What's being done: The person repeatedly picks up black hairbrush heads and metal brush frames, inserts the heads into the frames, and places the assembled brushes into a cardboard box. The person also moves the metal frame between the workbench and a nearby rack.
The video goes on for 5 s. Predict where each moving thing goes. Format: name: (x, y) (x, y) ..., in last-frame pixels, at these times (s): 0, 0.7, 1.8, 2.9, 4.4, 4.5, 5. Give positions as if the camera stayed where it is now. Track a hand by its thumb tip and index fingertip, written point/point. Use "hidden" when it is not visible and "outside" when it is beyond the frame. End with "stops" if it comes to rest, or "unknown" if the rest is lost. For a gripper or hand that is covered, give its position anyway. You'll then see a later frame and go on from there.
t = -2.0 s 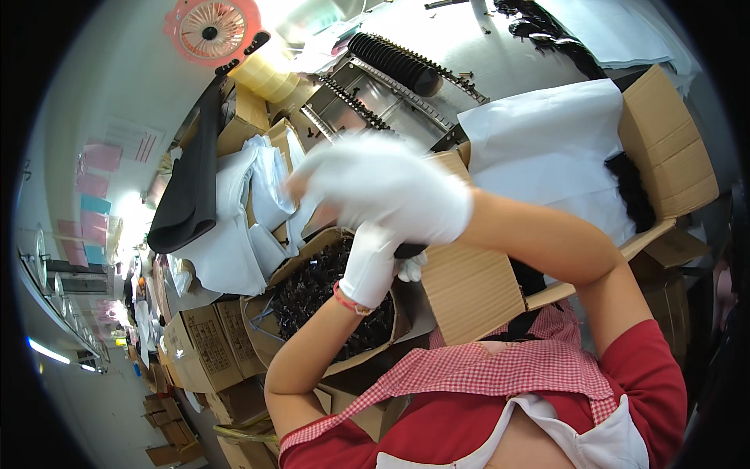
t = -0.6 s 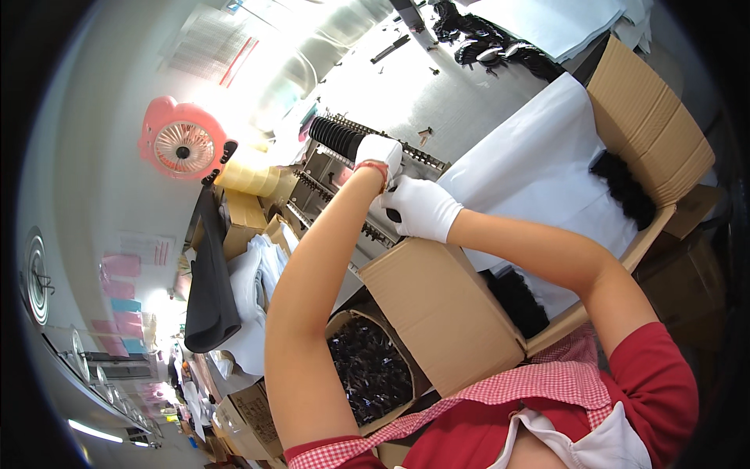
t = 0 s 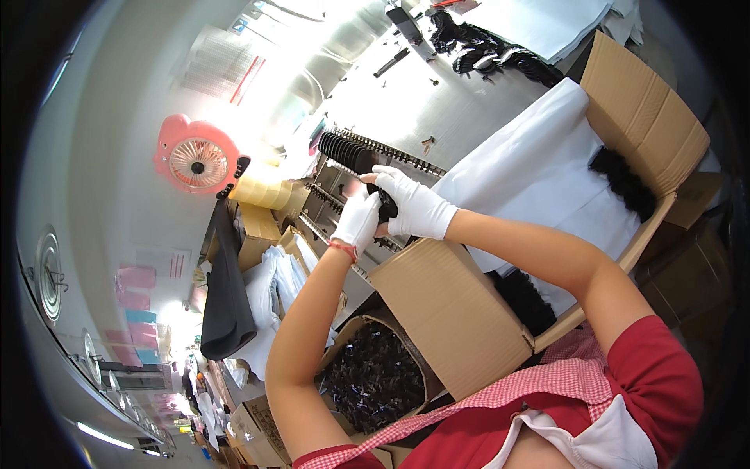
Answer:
stack of dark lenses: (384, 205) (384, 198) (379, 196) (381, 193) (516, 224) (513, 231) (496, 266)
left hand: (380, 192)/(383, 188) (376, 159)/(363, 160) (360, 143)/(340, 141) (346, 140)/(330, 131) (531, 250)/(526, 206) (521, 257)/(527, 223) (524, 252)/(515, 259)
right hand: (375, 226)/(368, 187) (384, 202)/(375, 188) (382, 207)/(368, 187) (378, 207)/(370, 178) (533, 266)/(520, 192) (544, 261)/(524, 193) (521, 238)/(511, 236)

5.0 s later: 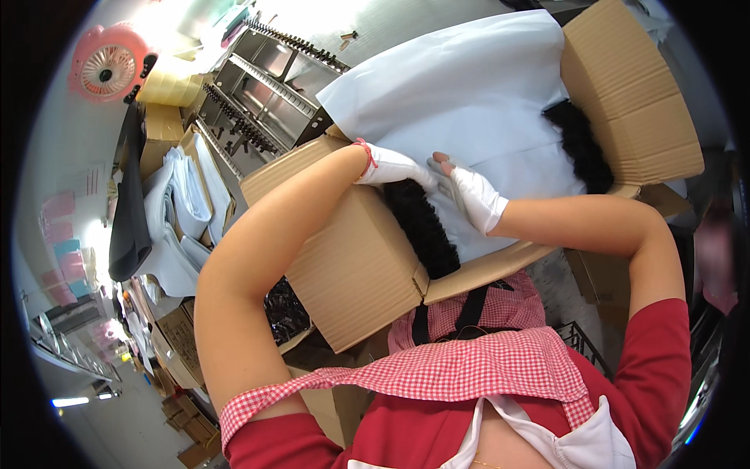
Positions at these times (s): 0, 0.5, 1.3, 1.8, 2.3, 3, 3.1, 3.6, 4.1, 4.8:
slotted metal lens rack: (265, 98) (265, 98) (182, 104) (145, 226) (191, 290) (229, 306) (232, 296) (172, 232) (440, 108) (549, 402)
thin metal rods: hidden hidden hidden hidden (313, 41) (340, 54) (371, 42) (672, 74) hidden hidden
left hand: (438, 181)/(427, 185) (434, 171)/(404, 181) (256, 162)/(225, 161) (172, 253)/(110, 275) (190, 310)/(150, 299) (225, 325)/(193, 303) (225, 322)/(194, 297) (180, 302)/(121, 250) (346, 150)/outside (537, 240)/(600, 244)
right hand: (438, 164)/(428, 158) (412, 124)/(384, 102) (172, 101)/(187, 86) (154, 99)/(193, 91) outside outside/(318, 3) outside unknown

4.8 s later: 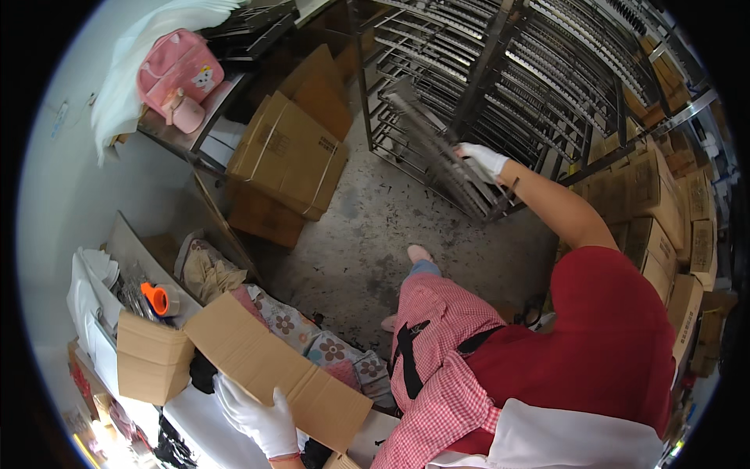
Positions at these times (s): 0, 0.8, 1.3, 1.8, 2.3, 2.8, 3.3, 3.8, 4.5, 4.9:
slotted metal lens rack: (443, 155) (526, 134) hidden hidden hidden hidden hidden hidden hidden hidden
metal rack with four rows of dark lenses: hidden (487, 162) (478, 182) (454, 223) hidden outside outside outside stops
left hand: (271, 395)/(224, 376) (272, 381)/(242, 372) (260, 395)/(236, 379) (268, 392)/(242, 391) unknown
right hand: (455, 152)/(452, 153) (524, 146)/(522, 133) (489, 175)/(496, 173) (457, 183)/(452, 185) outside unknown

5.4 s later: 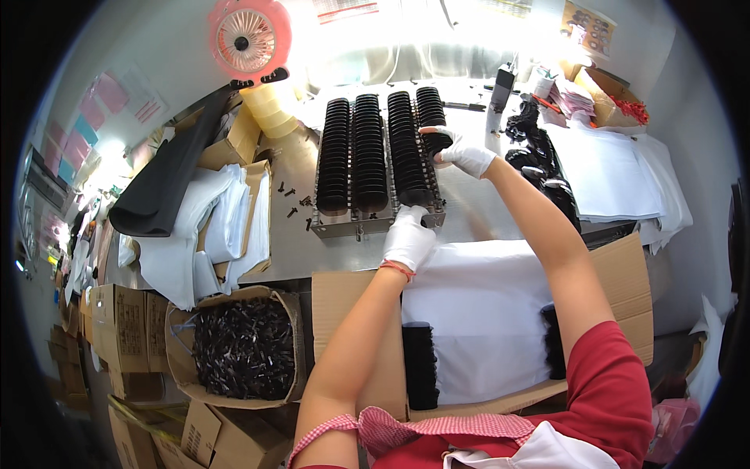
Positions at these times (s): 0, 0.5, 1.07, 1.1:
left hand: (427, 227)/(425, 212) (420, 229)/(424, 213) (418, 214)/(416, 217) (422, 219)/(418, 217)
right hand: (438, 157)/(426, 132) (434, 153)/(416, 137) (431, 143)/(436, 125) (434, 136)/(439, 120)

